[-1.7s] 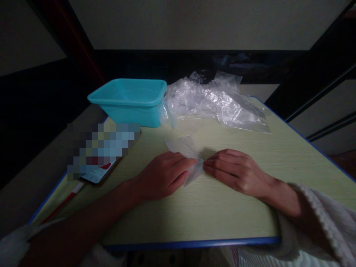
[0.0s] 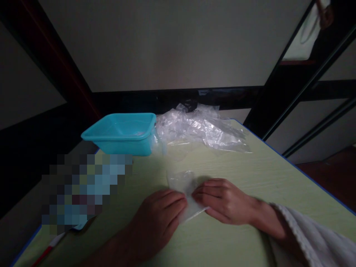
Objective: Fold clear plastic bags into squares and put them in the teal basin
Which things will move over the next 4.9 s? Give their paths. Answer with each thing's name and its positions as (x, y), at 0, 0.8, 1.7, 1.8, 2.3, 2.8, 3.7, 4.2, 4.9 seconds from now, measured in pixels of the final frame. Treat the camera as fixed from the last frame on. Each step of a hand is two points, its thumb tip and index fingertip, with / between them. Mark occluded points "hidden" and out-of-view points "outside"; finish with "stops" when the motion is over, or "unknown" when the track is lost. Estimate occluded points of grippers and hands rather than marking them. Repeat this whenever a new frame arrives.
left hand: (182, 205)/(190, 205) (179, 199)/(179, 214) (179, 198)/(177, 177) (179, 197)/(177, 178) (180, 199)/(176, 177) (180, 203)/(178, 176) (191, 227)/(196, 190) (194, 235)/(199, 201) (194, 239)/(201, 202)
right hand: (201, 207)/(196, 205) (197, 192)/(204, 202) (195, 191)/(191, 177) (195, 191)/(191, 177) (195, 189)/(190, 176) (195, 189)/(189, 176) (196, 187)/(191, 177) (187, 230)/(178, 181) (190, 232)/(180, 179)

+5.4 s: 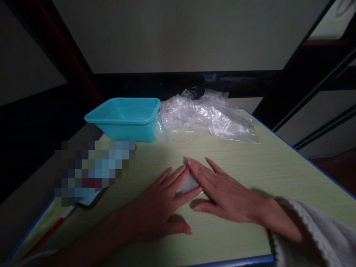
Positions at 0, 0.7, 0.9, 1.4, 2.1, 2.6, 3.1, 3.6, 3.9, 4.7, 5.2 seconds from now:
left hand: (192, 237)/(201, 188) (191, 237)/(202, 189) (189, 219)/(194, 175) (185, 205)/(189, 179) (178, 184)/(186, 184) (182, 180)/(182, 192) (182, 180)/(180, 195) (182, 176)/(181, 186) (183, 176)/(182, 187) (179, 174)/(185, 167) (183, 185)/(189, 171)
right hand: (192, 212)/(186, 162) (192, 212)/(185, 165) (195, 207)/(185, 162) (201, 196)/(192, 192) (203, 180)/(196, 180) (197, 179)/(198, 175) (199, 169)/(201, 175) (201, 180)/(192, 156) (197, 186)/(188, 177) (196, 183)/(184, 164) (195, 189)/(182, 164)

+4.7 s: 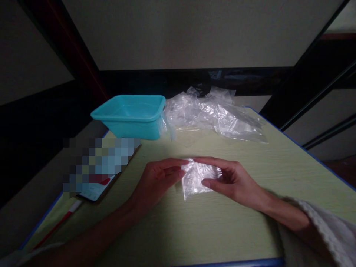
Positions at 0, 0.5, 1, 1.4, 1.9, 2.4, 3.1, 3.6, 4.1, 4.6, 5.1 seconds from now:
small folded clear plastic bag: (199, 178) (197, 180) (196, 181) (197, 180) (196, 180) (197, 180) (196, 179) (196, 176) (164, 138) (130, 104) (129, 119)
left hand: (185, 173)/(190, 165) (189, 184)/(194, 170) (188, 184)/(193, 160) (188, 184)/(191, 161) (190, 184)/(188, 157) (189, 182)/(186, 151) (159, 146)/(160, 123) (148, 141)/(150, 118) (146, 147)/(146, 126) (145, 148)/(146, 130) (148, 149)/(147, 130)
right hand: (202, 182)/(190, 162) (201, 188)/(187, 162) (202, 188)/(189, 166) (201, 188)/(188, 171) (201, 189)/(186, 162) (200, 186)/(188, 171) (199, 183)/(191, 174) (198, 180)/(192, 171) (169, 142)/(161, 134) (133, 104)/(124, 97) (116, 117)/(121, 115)

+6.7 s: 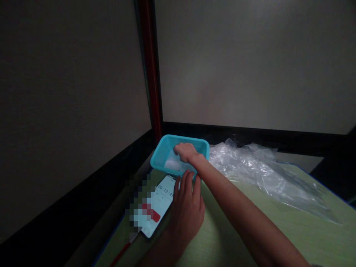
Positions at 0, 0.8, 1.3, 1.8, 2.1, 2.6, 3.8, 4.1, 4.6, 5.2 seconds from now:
left hand: (195, 195)/(198, 177) (196, 196)/(199, 177) (196, 195)/(199, 178) (196, 195)/(199, 177) (195, 194)/(199, 176) (195, 190)/(199, 171) (195, 184)/(200, 168) (196, 187)/(199, 167) (196, 187)/(199, 166) (195, 183)/(200, 164)
right hand: (175, 158)/(174, 152) (168, 164)/(168, 159) unknown

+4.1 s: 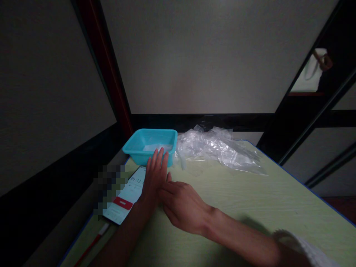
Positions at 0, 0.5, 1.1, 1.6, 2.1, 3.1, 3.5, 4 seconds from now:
clear plastic bag: (241, 158) (241, 158) (241, 158) (243, 158) (239, 164) (218, 212) (216, 213) (208, 217)
left hand: (167, 171)/(168, 153) (167, 171)/(168, 152) (166, 168)/(169, 150) (170, 167)/(172, 149) (192, 203)/(207, 185) unknown
right hand: (165, 204)/(158, 206) (183, 213)/(177, 215) (219, 189)/(215, 189) (229, 181)/(228, 168) (227, 183)/(219, 173) (221, 190)/(225, 190) (230, 187)/(234, 185) (231, 188)/(230, 191)

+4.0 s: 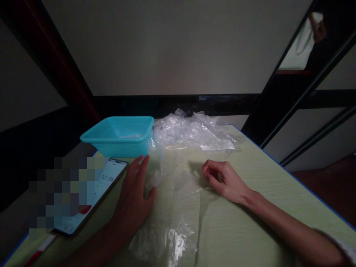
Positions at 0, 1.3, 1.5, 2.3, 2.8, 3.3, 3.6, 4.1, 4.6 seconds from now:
clear plastic bag: (171, 217) (185, 208) (186, 210) (188, 215) (184, 214) (185, 210) (185, 213) stops
right hand: (207, 178)/(206, 180) (192, 190)/(184, 179) (188, 203)/(178, 186) (189, 207)/(184, 172) (194, 184)/(187, 164) (185, 224)/(176, 183) (205, 237)/(181, 179) (223, 248)/(183, 184) (186, 205)/(172, 192)

